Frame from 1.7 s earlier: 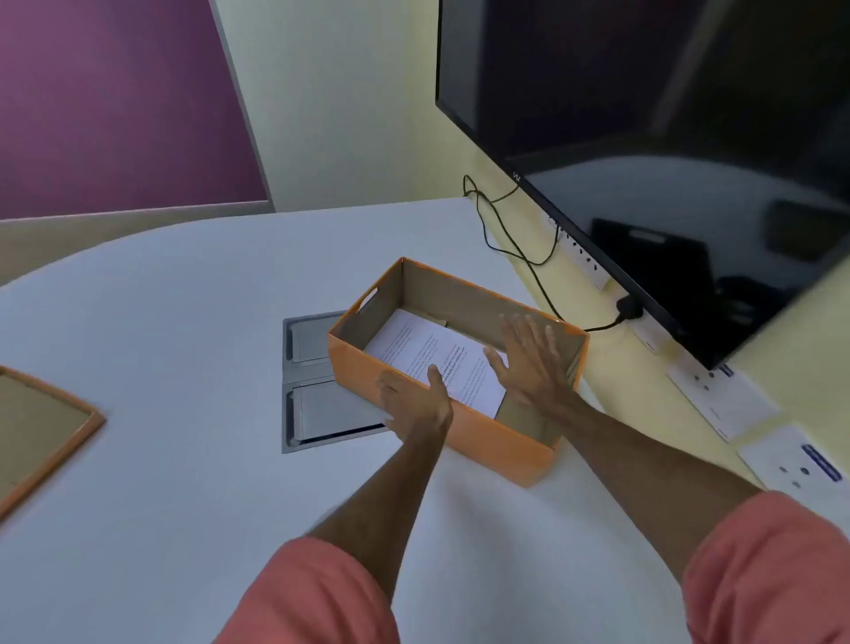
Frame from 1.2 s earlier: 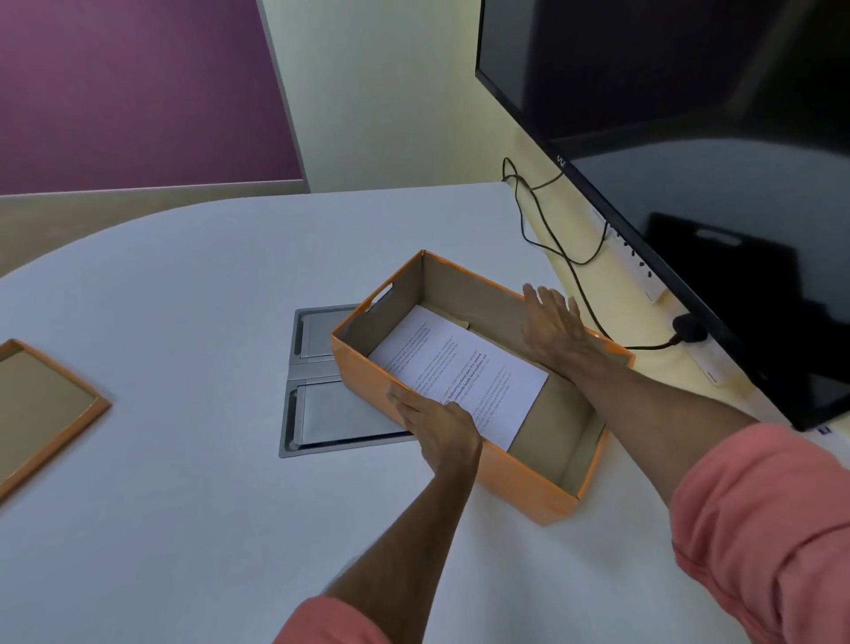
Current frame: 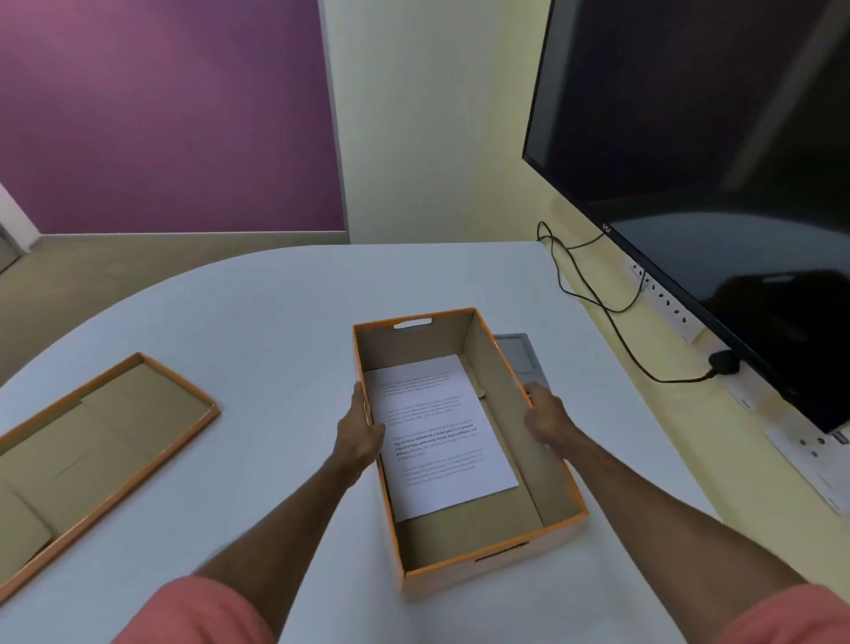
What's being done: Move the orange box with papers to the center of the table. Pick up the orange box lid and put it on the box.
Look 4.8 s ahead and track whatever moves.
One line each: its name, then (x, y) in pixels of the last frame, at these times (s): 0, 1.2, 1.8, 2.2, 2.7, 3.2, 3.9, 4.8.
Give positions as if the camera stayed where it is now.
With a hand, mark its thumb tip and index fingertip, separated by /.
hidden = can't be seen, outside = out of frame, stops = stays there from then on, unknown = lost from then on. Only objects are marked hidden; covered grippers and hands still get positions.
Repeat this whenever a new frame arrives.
orange box with papers: (460, 445) (401, 573) (399, 572) (409, 503) stops
orange box lid: (86, 458) (86, 458) (86, 458) (86, 458) (86, 458) (86, 458) (72, 480) (106, 472)
left hand: (385, 414)/(362, 381) (272, 577)/(273, 534) (288, 567)/(260, 527) (217, 543)/(198, 503) (52, 537)/(38, 494) outside (27, 475)/(27, 443) (27, 457)/(7, 432)
right hand: (534, 417)/(517, 404) (482, 589)/(479, 560) (460, 568)/(483, 535) (366, 521)/(394, 484) (161, 494)/(207, 436) outside/(59, 449) (46, 499)/(106, 454) (138, 470)/(174, 433)

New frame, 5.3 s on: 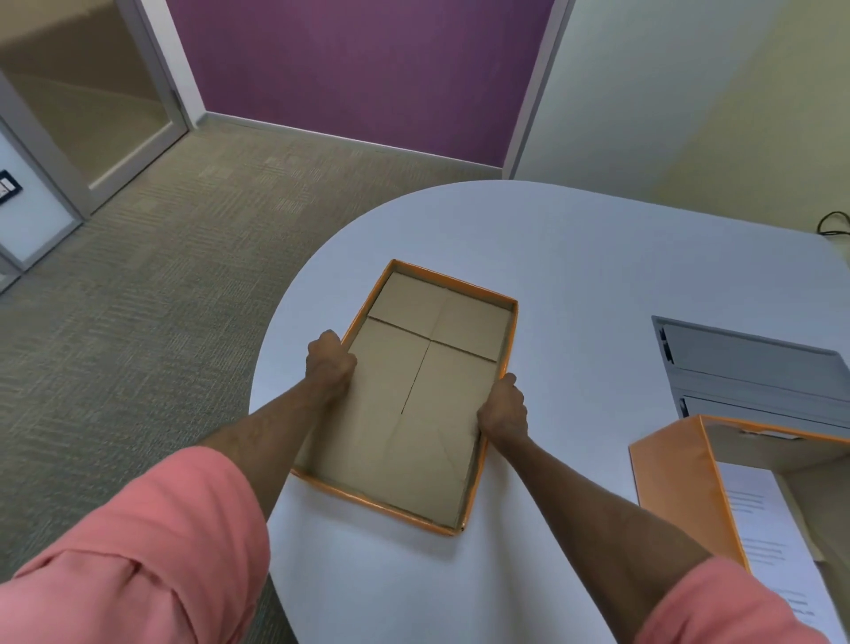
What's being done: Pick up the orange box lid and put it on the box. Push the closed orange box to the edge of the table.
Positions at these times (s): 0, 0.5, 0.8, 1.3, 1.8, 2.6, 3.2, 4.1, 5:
orange box lid: (416, 388) (497, 353) (631, 372) outside outside outside outside outside outside
left hand: (342, 360)/(338, 350) (412, 310)/(411, 305) (522, 314)/(512, 307) outside/(831, 381) outside outside (822, 401)/(761, 399) (764, 473)/(722, 451) (795, 579)/(732, 536)
right hand: (499, 410)/(507, 388) (610, 368)/(608, 350) (757, 385)/(744, 363) outside outside outside outside outside outside

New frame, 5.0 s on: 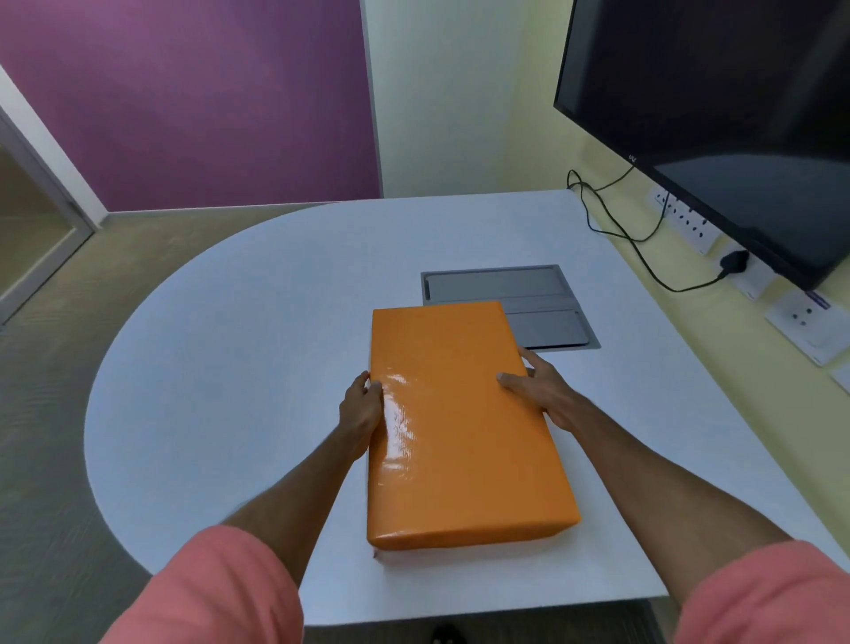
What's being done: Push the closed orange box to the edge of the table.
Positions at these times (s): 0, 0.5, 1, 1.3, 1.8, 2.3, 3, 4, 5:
orange box with papers: (464, 445) (464, 445) (464, 445) (464, 445) (464, 445) (464, 445) (457, 431) (477, 431) (754, 435)
orange box lid: (461, 420) (452, 421) (448, 426) (447, 427) (457, 426) (457, 428) (460, 425) (482, 418) (718, 419)
left hand: (377, 378)/(367, 373) (397, 430)/(367, 414) (400, 452)/(370, 438) (400, 454)/(370, 438) (419, 379)/(389, 349) (430, 361)/(406, 330) (426, 367)/(399, 345) (438, 384)/(413, 355) (679, 390)/(628, 363)
right hand: (496, 376)/(512, 350) (503, 427)/(541, 404) (505, 450)/(538, 423) (504, 449)/(537, 423) (469, 374)/(501, 342) (453, 351)/(478, 320) (465, 363)/(495, 331) (505, 391)/(541, 355) (745, 395)/(757, 358)

